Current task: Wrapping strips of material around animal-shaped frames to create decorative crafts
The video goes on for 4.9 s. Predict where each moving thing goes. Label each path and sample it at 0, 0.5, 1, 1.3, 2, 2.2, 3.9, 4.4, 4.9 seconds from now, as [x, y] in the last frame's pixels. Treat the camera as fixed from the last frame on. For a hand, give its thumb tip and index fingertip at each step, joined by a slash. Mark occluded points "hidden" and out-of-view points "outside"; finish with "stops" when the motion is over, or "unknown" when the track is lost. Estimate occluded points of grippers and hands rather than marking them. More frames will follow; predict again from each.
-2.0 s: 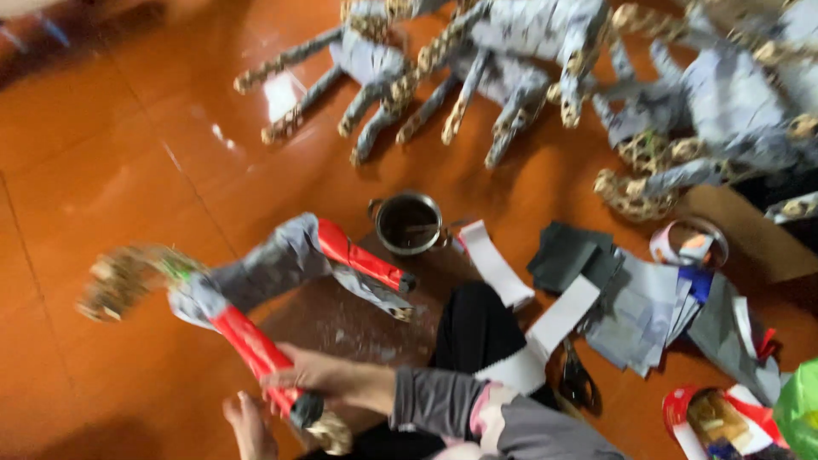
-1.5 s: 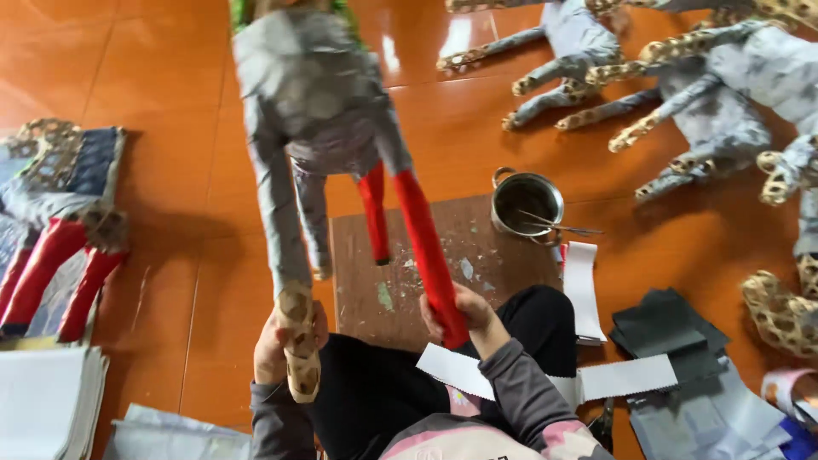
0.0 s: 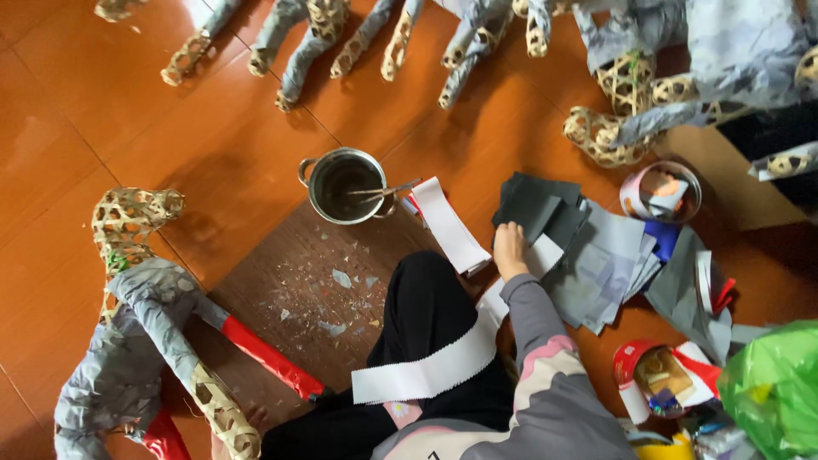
black paper square: [534, 211] [529, 215] [482, 197] [333, 392] [331, 370] [325, 377] [310, 422] [301, 433] [273, 446]
right hand: [502, 232]/[503, 232] [516, 228]/[525, 245] [463, 228]/[469, 223] [327, 370]/[324, 373] [346, 331]/[344, 323] [330, 379]/[327, 368] [418, 292]/[408, 269] [301, 387]/[291, 367] [273, 407]/[240, 374]

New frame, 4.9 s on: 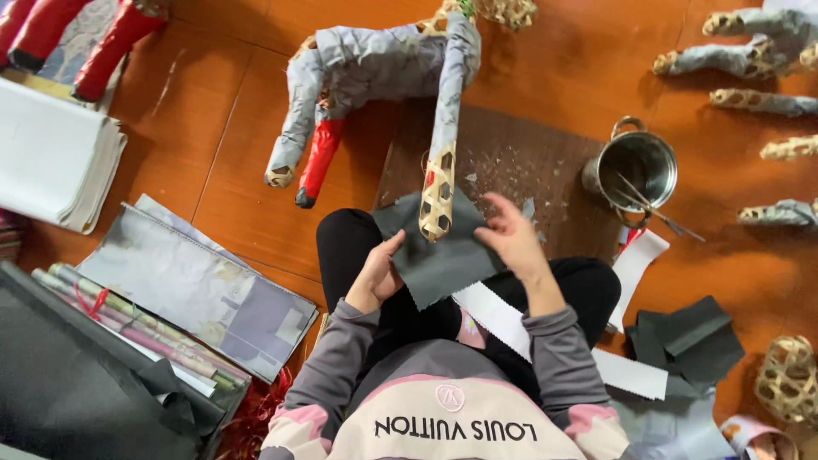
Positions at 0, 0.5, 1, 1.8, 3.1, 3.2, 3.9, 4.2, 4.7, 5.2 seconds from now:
black paper square: [441, 253] [420, 219] [418, 214] [430, 216] [441, 220] [443, 218] [408, 226] [404, 211] [409, 228] [414, 241]
long red paper strip with white back: [505, 322] [505, 322] [505, 322] [505, 322] [505, 322] [505, 322] [505, 322] [551, 355] [573, 352] [658, 244]
left hand: [408, 231]/[420, 234] [425, 236]/[417, 216] [440, 218]/[381, 206] [454, 187]/[426, 173] [461, 204]/[440, 182] [460, 200]/[443, 177] [430, 197]/[437, 193] [423, 183]/[434, 177] [428, 197]/[427, 206] [436, 212]/[427, 211]
right hand: [476, 236]/[489, 195] [451, 207]/[458, 211] [452, 199]/[454, 207] [443, 193]/[445, 191] [449, 208]/[454, 202] [447, 203]/[459, 188] [464, 202]/[456, 200] [478, 313]/[481, 285] [529, 249]/[526, 251] [666, 161]/[661, 159]

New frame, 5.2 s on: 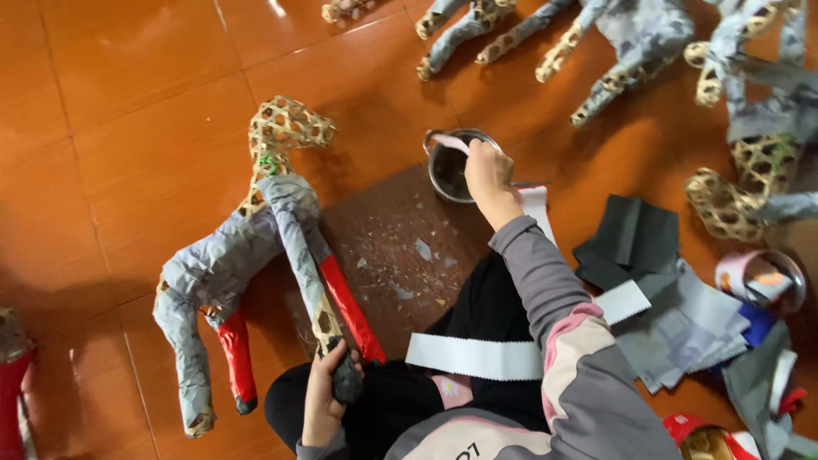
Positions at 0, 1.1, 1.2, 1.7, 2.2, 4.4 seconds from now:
woven bamboo horse frame with grey paper body and red legs: [236, 253] [231, 257] [225, 264] [205, 291] [224, 270] [233, 297]
black paper square: [345, 379] [351, 356] [353, 366] [335, 399] [356, 374] [360, 401]
long red paper strip with white back: [530, 211] [438, 304] [424, 312] [373, 341] [384, 337] [285, 391]
left hand: [344, 342]/[338, 345] [324, 325]/[339, 319] [313, 327]/[331, 320] [293, 406]/[330, 377] [319, 356]/[323, 358] [260, 339]/[197, 344]
right hand: [479, 154]/[475, 154] [366, 336]/[343, 326] [345, 367]/[323, 358] [331, 387]/[308, 383] [375, 339]/[366, 379] [328, 377]/[328, 323]

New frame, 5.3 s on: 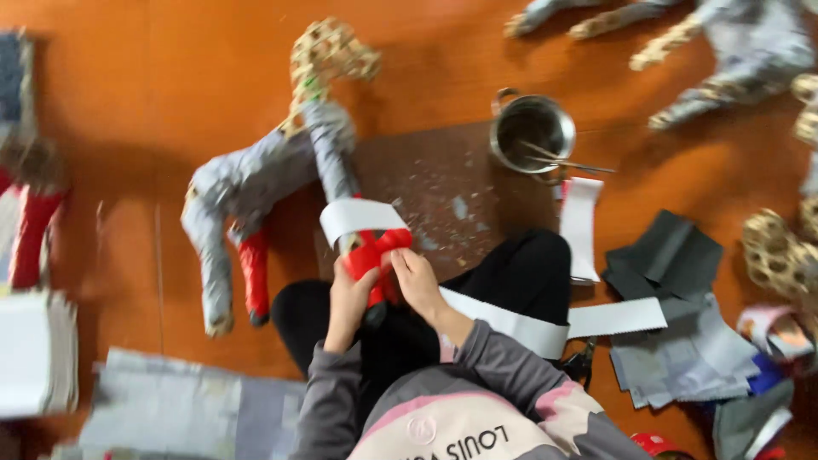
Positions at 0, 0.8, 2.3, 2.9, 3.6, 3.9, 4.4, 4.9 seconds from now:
woven bamboo horse frame with grey paper body and red legs: [268, 169] [247, 168] [248, 162] [265, 163] [260, 165] [265, 161] [271, 167] [276, 170]
black paper square: [374, 313] [364, 320] [358, 319] [366, 322] [367, 322] [362, 319] [365, 318] [369, 318]
long red paper strip with white back: [367, 236] [326, 238] [337, 252] [356, 257] [355, 259] [357, 249] stops
thin wooden glue stick: [566, 162] [566, 162] [566, 162] [566, 162] [566, 162] [566, 162] [553, 155] [511, 177]
left hand: [378, 266]/[352, 253] [311, 176]/[282, 160] [324, 173]/[281, 137] [365, 219]/[341, 211] [334, 211]/[285, 189] [333, 194]/[291, 161] [336, 188]/[329, 173] [343, 183]/[343, 172]
right hand: [385, 251]/[381, 260] [337, 265]/[351, 226] [335, 237]/[343, 202] [355, 213]/[354, 227] [322, 203]/[328, 202] [381, 181]/[383, 169] [565, 166]/[563, 161] [510, 200]/[506, 199]

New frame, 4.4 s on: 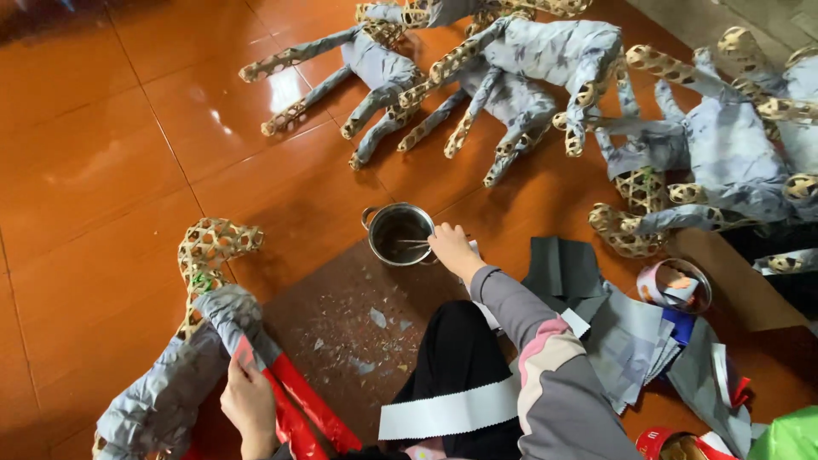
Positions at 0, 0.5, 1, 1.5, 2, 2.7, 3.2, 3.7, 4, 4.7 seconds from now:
woven bamboo horse frame with grey paper body and red legs: [173, 381] [178, 378] [179, 386] [196, 373] [189, 377] [186, 375] [186, 373] [187, 373] [184, 371] [183, 391]
long red paper strip with white back: [291, 422] [291, 414] [296, 414] [312, 418] [309, 417] [307, 412] [301, 408] [309, 413] [312, 415] [298, 420]
thin wooden glue stick: [424, 243] [399, 276] [291, 332] [277, 372] [394, 251] [435, 240] stops
left hand: [249, 365]/[237, 355] [254, 357]/[251, 346] [247, 375]/[232, 350] [256, 384]/[232, 357] [257, 377]/[231, 349] [225, 363]/[234, 350] [241, 376]/[225, 371] [273, 361]/[247, 368] [273, 367]/[244, 369] outside
right hand: [440, 245]/[436, 243] [412, 294]/[408, 294] [336, 344]/[324, 335] [315, 370]/[300, 371] [392, 271]/[392, 270] [281, 361]/[285, 363] [257, 356]/[266, 355] [277, 359]/[285, 352] [246, 356]/[255, 366] [375, 281]/[372, 253]

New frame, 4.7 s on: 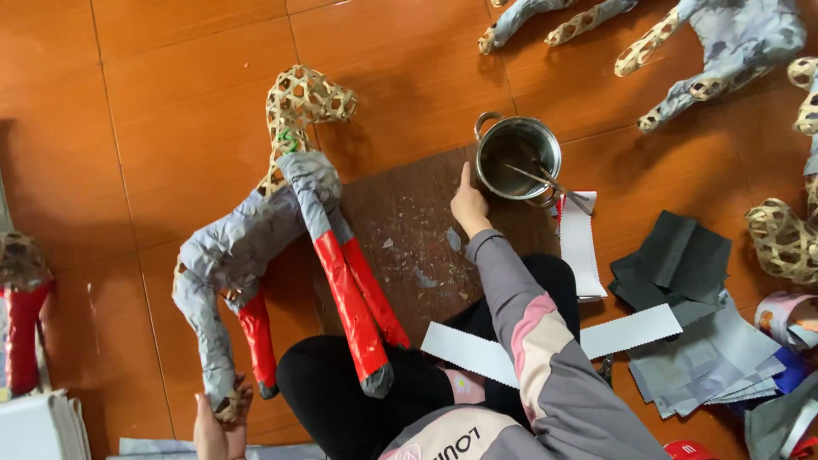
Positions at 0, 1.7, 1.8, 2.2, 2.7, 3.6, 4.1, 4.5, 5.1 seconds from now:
woven bamboo horse frame with grey paper body and red legs: [249, 233] hidden hidden [314, 153] stops
black paper square: [377, 381] hidden hidden [502, 214] stops
long red paper strip with white back: [349, 303] hidden hidden [440, 166] stops
black paper square: [681, 256] [715, 250] [730, 240] [626, 284] [493, 318] [391, 326] [362, 324] [388, 326] [419, 318]
right hand: [460, 196]/[467, 163] [674, 262]/[696, 246] [708, 267]/[746, 249] [623, 281]/[673, 238] [540, 342]/[578, 270] [431, 303]/[423, 256] [335, 297]/[331, 275] [397, 380]/[390, 373] [412, 349]/[427, 342]

